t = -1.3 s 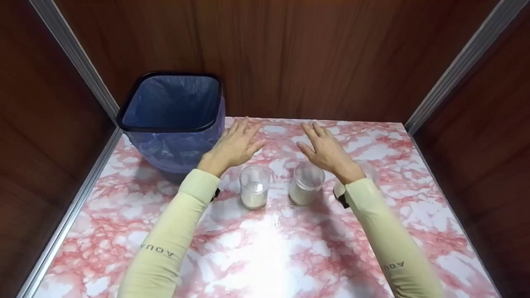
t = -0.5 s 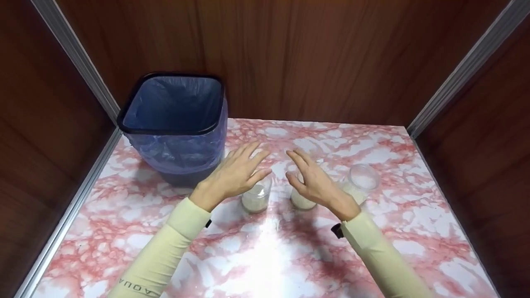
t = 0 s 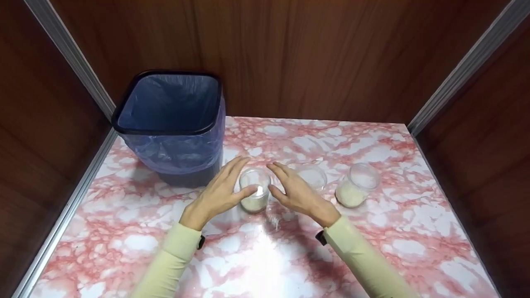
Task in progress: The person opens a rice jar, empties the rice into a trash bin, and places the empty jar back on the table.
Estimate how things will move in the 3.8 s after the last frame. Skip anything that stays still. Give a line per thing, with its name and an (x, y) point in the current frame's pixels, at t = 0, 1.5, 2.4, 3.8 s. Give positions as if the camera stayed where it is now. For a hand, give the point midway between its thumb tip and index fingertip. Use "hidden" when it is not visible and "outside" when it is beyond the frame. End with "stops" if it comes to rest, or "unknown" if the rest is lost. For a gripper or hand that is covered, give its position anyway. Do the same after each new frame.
clear plastic rice jar: (254, 190) (253, 194) (265, 194) (269, 195)
clear round jar lid: (254, 179) (258, 181) (272, 180) (278, 187)
left hand: (257, 171) (263, 191) (272, 190) (276, 193)
right hand: (272, 172) (249, 180) (260, 176) (269, 175)

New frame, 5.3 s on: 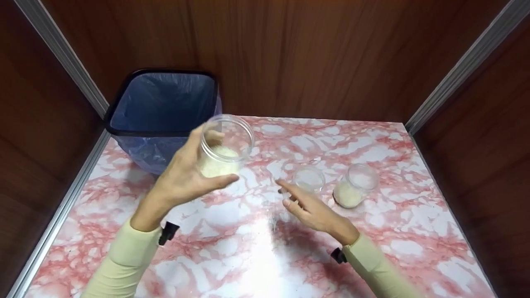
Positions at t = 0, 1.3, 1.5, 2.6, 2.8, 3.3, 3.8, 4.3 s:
clear plastic rice jar: (224, 149) (156, 87) (154, 87) (129, 90) (129, 90) (128, 92) (120, 96) (119, 98)
clear round jar lid: (292, 201) (280, 231) (280, 232) (284, 234) stops
left hand: (232, 150) (165, 86) (162, 85) (135, 90) (133, 89) (131, 91) (121, 98) (119, 99)
right hand: (284, 188) (270, 227) (271, 228) (283, 221) stops

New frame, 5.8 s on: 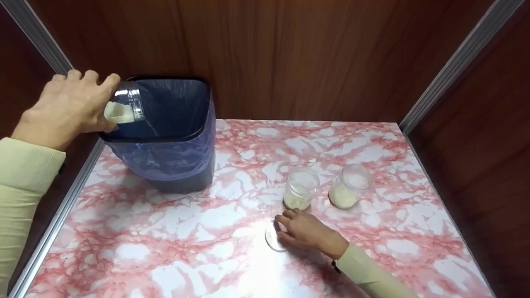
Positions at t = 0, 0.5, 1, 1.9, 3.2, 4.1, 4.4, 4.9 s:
clear plastic rice jar: (114, 103) (115, 102) (114, 101) (116, 104) (122, 100) (125, 97) stops
left hand: (119, 105) (120, 103) (119, 102) (119, 103) (132, 98) (155, 103) (156, 100) (146, 96)

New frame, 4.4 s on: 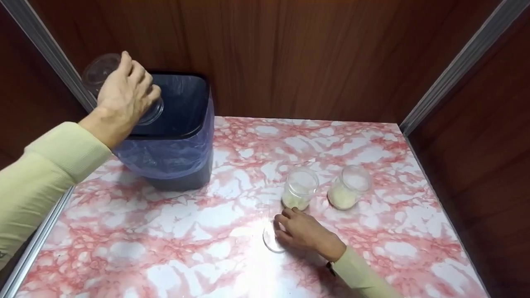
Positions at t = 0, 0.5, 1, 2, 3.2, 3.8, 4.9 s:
clear plastic rice jar: (123, 89) (119, 88) (120, 89) (111, 94) (158, 111) (182, 145) (211, 189)
left hand: (153, 95) (143, 91) (144, 91) (123, 91) (166, 105) (192, 142) (217, 187)
right hand: (281, 225) (280, 224) (281, 225) (281, 226) (282, 219) (285, 219) (287, 202)

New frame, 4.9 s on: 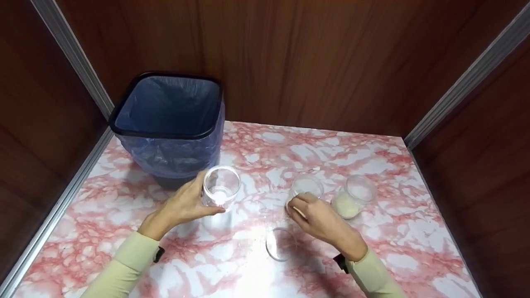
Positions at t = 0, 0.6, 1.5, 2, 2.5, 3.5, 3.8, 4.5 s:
clear plastic rice jar: (220, 189) (220, 199) (220, 206) stops
clear plastic rice jar: (305, 194) (305, 194) (302, 197) (301, 198) (302, 198) (293, 195) (284, 196) (281, 199)
clear round jar lid: (308, 187) (308, 187) (307, 188) (307, 188) (308, 188) (305, 182) (299, 183) (294, 187)
left hand: (224, 188) (223, 198) (221, 203) (220, 204) (217, 200) (259, 200) (279, 201) (285, 198)
right hand: (292, 207) (302, 187) (298, 179) (295, 182) (298, 182) (298, 175) (292, 176) (286, 180)

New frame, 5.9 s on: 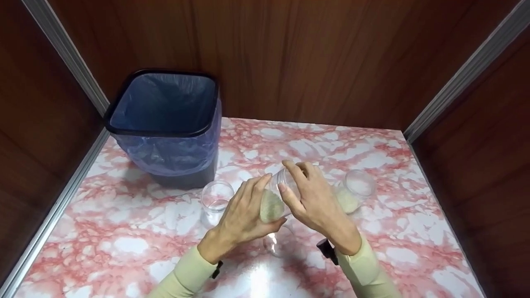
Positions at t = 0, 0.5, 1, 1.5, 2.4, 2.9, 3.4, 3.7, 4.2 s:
clear plastic rice jar: (278, 199) (273, 209) (276, 201) (274, 210) (276, 205) (277, 210) (273, 195) (273, 201) (274, 205)
clear round jar lid: (289, 185) (288, 200) (291, 188) (290, 200) (293, 193) (295, 201) (291, 182) (291, 188) (295, 194)
left hand: (282, 195) (278, 207) (280, 199) (280, 209) (281, 202) (281, 207) (276, 192) (279, 197) (279, 201)
right hand: (286, 170) (278, 194) (285, 173) (277, 194) (285, 181) (286, 194) (285, 171) (283, 179) (288, 186)

